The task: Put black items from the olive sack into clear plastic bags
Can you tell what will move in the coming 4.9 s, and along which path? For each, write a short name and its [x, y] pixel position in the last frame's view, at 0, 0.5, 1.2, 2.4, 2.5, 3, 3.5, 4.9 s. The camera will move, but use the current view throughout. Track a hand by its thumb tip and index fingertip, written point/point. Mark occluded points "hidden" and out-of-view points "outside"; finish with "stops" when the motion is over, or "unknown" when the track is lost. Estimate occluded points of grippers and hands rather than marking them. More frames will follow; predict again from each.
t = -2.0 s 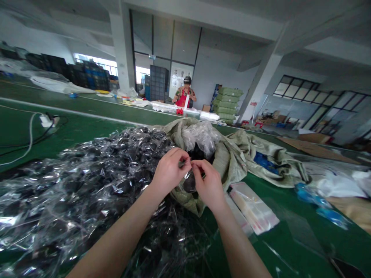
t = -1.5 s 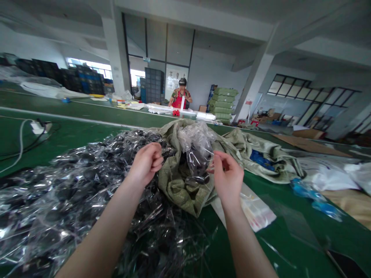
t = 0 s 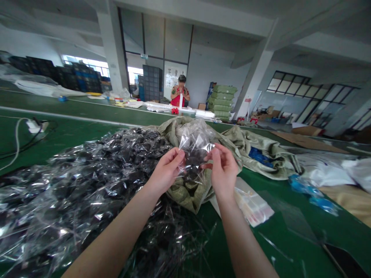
clear plastic bag with black oval item: [194, 158] [188, 158] [190, 160] [191, 162] [191, 162] [192, 166] [193, 165] [194, 162]
left hand: [187, 153]/[182, 160] [179, 148]/[175, 155] [181, 150]/[178, 156] [182, 153]/[181, 147] [182, 154]/[181, 148] [182, 156]/[183, 152] [187, 157]/[181, 155] [188, 156]/[186, 165]
right hand: [216, 149]/[214, 146] [198, 158]/[197, 163] [202, 155]/[201, 160] [204, 154]/[206, 153] [205, 155]/[206, 150] [208, 158]/[208, 157] [207, 159]/[205, 160] [217, 156]/[210, 158]

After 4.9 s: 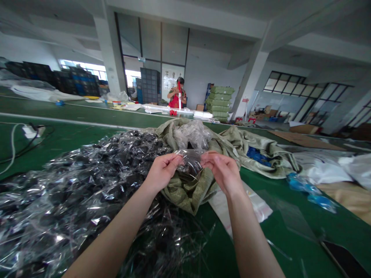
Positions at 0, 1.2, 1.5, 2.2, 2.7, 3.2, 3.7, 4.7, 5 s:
clear plastic bag with black oval item: [190, 163] [187, 163] [137, 124] hidden hidden hidden hidden hidden hidden
small clear plastic bag: hidden hidden hidden [223, 208] [234, 206] [225, 205] [200, 196] [197, 183] [194, 180]
left hand: [183, 157]/[182, 166] [182, 162]/[179, 157] [137, 132]/[136, 128] [198, 174]/[192, 172] [209, 185]/[207, 172] [209, 195]/[208, 197] [199, 189]/[198, 194] [196, 184]/[196, 177] [194, 180]/[193, 177]
right hand: [212, 157]/[205, 159] [198, 168]/[199, 158] [215, 163]/[215, 160] [220, 214]/[220, 212] [243, 193]/[233, 192] [235, 195]/[225, 200] [237, 196]/[236, 208] [197, 176]/[197, 180] [195, 175]/[196, 179]

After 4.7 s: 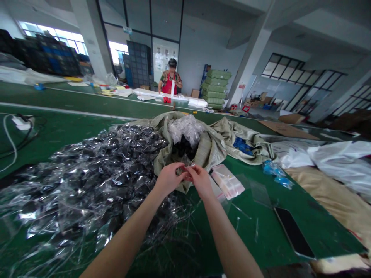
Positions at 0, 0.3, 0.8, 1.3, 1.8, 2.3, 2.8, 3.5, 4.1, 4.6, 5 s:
small clear plastic bag: [187, 171] [185, 169] [183, 163] [181, 152] [172, 153] [174, 155] [174, 155] [176, 152] [177, 155] [176, 160] [180, 159]
black oval item: hidden hidden hidden hidden hidden [186, 148] [177, 155] [178, 154] [179, 159] stops
left hand: [186, 172]/[186, 167] [185, 169]/[184, 167] [181, 159]/[182, 160] [178, 155]/[179, 155] [167, 149]/[167, 150] [168, 151]/[169, 153] [171, 152]/[171, 154] [173, 152]/[173, 153] [176, 153]/[177, 154] [171, 155]/[175, 156] [183, 165]/[184, 163]
right hand: [187, 167]/[187, 169] [185, 166]/[186, 169] [187, 159]/[188, 164] [189, 161]/[190, 167] [182, 165]/[180, 165] [187, 152]/[188, 147] [179, 161]/[180, 156] [178, 156]/[179, 151] [178, 159]/[177, 155] [186, 164]/[181, 158] [191, 151]/[187, 147]

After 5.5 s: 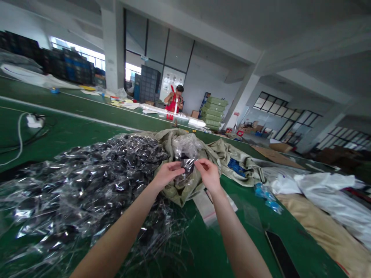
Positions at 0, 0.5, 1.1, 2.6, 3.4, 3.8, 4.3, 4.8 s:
small clear plastic bag: [187, 168] [191, 169] [187, 167] [190, 180] [193, 183] [197, 184] [196, 187] [195, 188]
black oval item: [187, 166] [191, 171] [185, 171] [189, 183] [193, 189] [195, 191] stops
left hand: [185, 170]/[186, 165] [183, 165]/[184, 166] [185, 157]/[185, 159] [197, 166]/[199, 168] [194, 164]/[196, 168] [198, 166]/[198, 168] [199, 171]/[198, 173] [196, 170]/[196, 172]
right hand: [195, 162]/[195, 164] [198, 164]/[197, 167] [204, 165]/[203, 167] [197, 172]/[195, 168] [200, 174]/[196, 172] [204, 176]/[200, 173] [202, 178]/[197, 173] [200, 177]/[196, 172]

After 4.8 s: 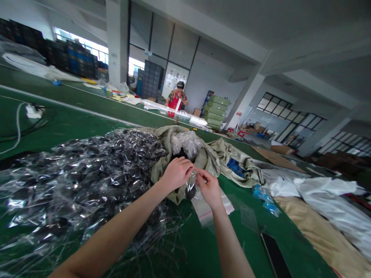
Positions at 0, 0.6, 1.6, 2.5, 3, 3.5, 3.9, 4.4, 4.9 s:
small clear plastic bag: [191, 186] [197, 177] [192, 169] [189, 173] [194, 168] stops
black oval item: [190, 192] [195, 183] [188, 174] [189, 174] [194, 171] stops
left hand: [193, 168]/[193, 170] [161, 143]/[158, 147] [186, 163]/[186, 166] [183, 164]/[184, 168] [187, 162]/[185, 170] [192, 171]/[190, 170] [188, 171]/[188, 176] [188, 172]/[186, 179] [188, 170]/[184, 176]
right hand: [197, 175]/[193, 170] [207, 172]/[204, 170] [200, 170]/[200, 171] [202, 170]/[198, 170] [206, 168]/[201, 168] [207, 167]/[202, 167] [205, 169]/[206, 161] [201, 172]/[202, 174] [204, 172]/[203, 175]

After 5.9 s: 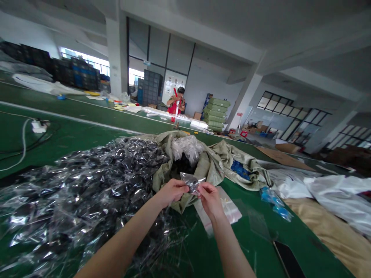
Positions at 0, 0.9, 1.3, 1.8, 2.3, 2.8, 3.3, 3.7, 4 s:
small clear plastic bag: [192, 184] [132, 143] hidden hidden hidden hidden hidden hidden hidden
small clear plastic bag: hidden [207, 211] [207, 211] [209, 210] [220, 212] [212, 202] [193, 190] [186, 196] [187, 193]
left hand: [191, 187]/[191, 192] [140, 141]/[134, 140] [173, 161]/[172, 161] [182, 174]/[180, 171] [184, 182]/[185, 178] [206, 200]/[203, 200] [188, 185]/[184, 187] [184, 195]/[182, 195] [189, 191]/[182, 196]
right hand: [198, 187]/[198, 186] [218, 207]/[216, 208] [202, 206]/[204, 204] [207, 204]/[205, 207] [226, 195]/[218, 197] [215, 192]/[209, 193] [200, 183]/[201, 194] [189, 197]/[186, 198] [192, 190]/[189, 190]

